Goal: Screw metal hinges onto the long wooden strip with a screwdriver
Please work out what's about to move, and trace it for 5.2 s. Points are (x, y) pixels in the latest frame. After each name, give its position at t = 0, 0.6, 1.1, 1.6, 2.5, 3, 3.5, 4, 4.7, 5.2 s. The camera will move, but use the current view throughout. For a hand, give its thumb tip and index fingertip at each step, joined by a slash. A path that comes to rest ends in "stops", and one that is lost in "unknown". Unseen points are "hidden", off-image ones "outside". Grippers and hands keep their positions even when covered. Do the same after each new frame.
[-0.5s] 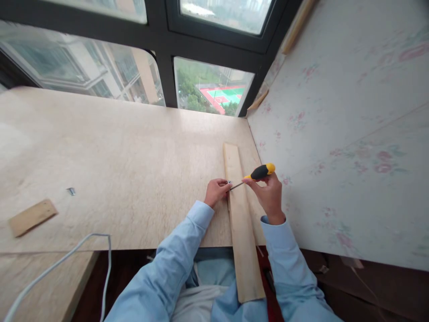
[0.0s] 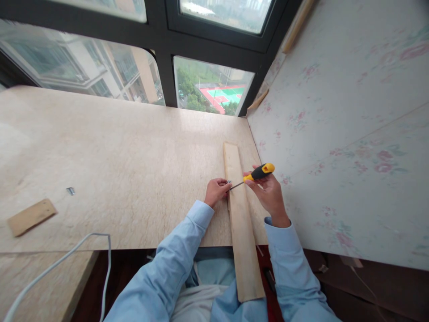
yellow and black screwdriver: (256, 174) (257, 174) (259, 175) (261, 176) (255, 184) (256, 184) (258, 183) (257, 180) (257, 180) (257, 187)
right hand: (247, 180)/(252, 168) (248, 183)/(254, 163) (245, 177)/(257, 176) (253, 176)/(260, 180) (250, 185)/(254, 185) (250, 185)/(254, 185) (253, 182)/(253, 175) (228, 181)/(227, 184) (237, 176)/(237, 175) (251, 187)/(256, 189)

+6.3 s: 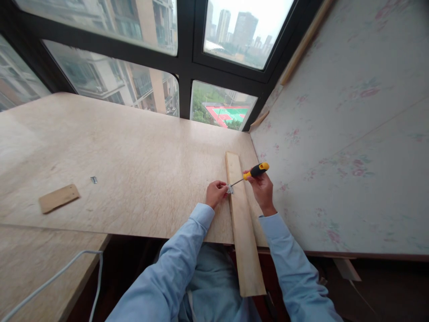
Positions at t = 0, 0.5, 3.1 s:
yellow and black screwdriver: (253, 173) (258, 174) (250, 191)
small flat wooden block: (59, 199) (59, 199) (69, 192)
left hand: (229, 187)/(228, 186) (228, 188)/(227, 187) (80, 199)/(71, 177)
right hand: (249, 176)/(250, 172) (253, 177)/(257, 173) (227, 212)/(228, 207)

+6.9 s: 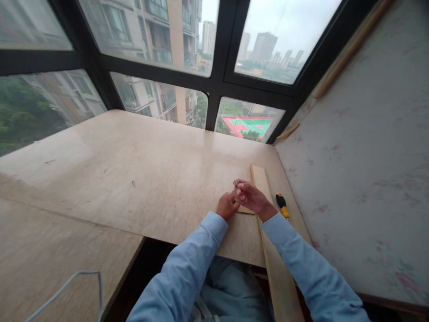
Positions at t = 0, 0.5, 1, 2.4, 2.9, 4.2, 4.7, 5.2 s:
small flat wooden block: (244, 209) (249, 207) (250, 207) (250, 204) stops
small metal screw: (236, 183) (281, 199) hidden hidden hidden hidden hidden hidden
left hand: (243, 201)/(244, 203) (250, 216)/(251, 199) (251, 216)/(252, 198) (252, 213)/(254, 195) (253, 213)/(250, 192) (260, 201)/(253, 195) stops
right hand: (236, 187)/(234, 186) (285, 198)/(280, 196) (261, 210)/(255, 200) (261, 213)/(256, 202) (261, 210)/(258, 201) stops

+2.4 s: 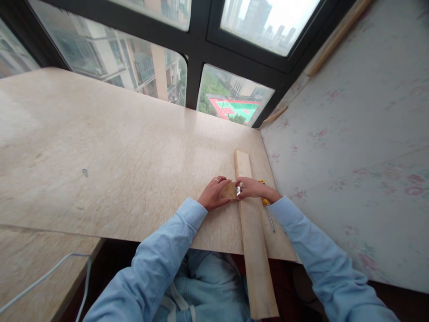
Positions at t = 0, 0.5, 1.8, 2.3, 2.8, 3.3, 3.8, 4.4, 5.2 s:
left hand: (230, 201)/(232, 182) (231, 201)/(229, 178) (239, 188)/(232, 182) stops
right hand: (239, 199)/(235, 188) (239, 197)/(237, 188) (238, 196)/(236, 186) (238, 195)/(235, 187) (238, 196)/(235, 188) (252, 181)/(244, 179) (248, 182)/(248, 181) (245, 184)/(241, 183) (242, 187)/(238, 187)

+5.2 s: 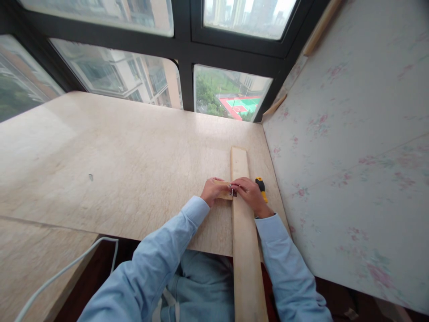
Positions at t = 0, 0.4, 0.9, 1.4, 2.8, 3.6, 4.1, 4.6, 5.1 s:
yellow and black screwdriver: (262, 191) (262, 191) (262, 191) (261, 196) (265, 180) (261, 180) (251, 178) (254, 173) (251, 171)
right hand: (233, 186)/(229, 186) (234, 186)/(229, 185) (236, 182)/(235, 182) (258, 191)/(263, 190) (256, 180)/(259, 170) (255, 180)/(259, 169) (246, 180)/(254, 173) (250, 176)/(258, 160) (245, 173)/(256, 162)

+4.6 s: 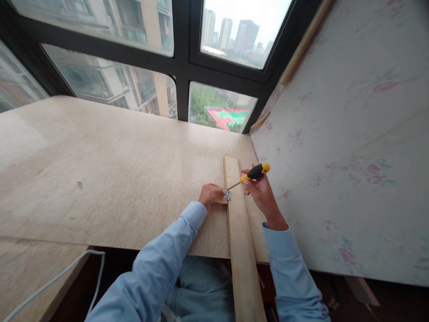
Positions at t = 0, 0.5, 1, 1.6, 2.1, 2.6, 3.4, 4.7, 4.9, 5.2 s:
yellow and black screwdriver: (252, 174) (251, 173) (248, 173) (244, 169) (242, 175) (244, 171) (247, 181) (248, 176) stops
right hand: (245, 180)/(250, 166) (241, 177)/(249, 168) (239, 176)/(249, 166) (236, 177)/(246, 161) (234, 181)/(248, 160) (238, 179)/(243, 164) (236, 182)/(250, 167) (238, 180)/(255, 162) stops

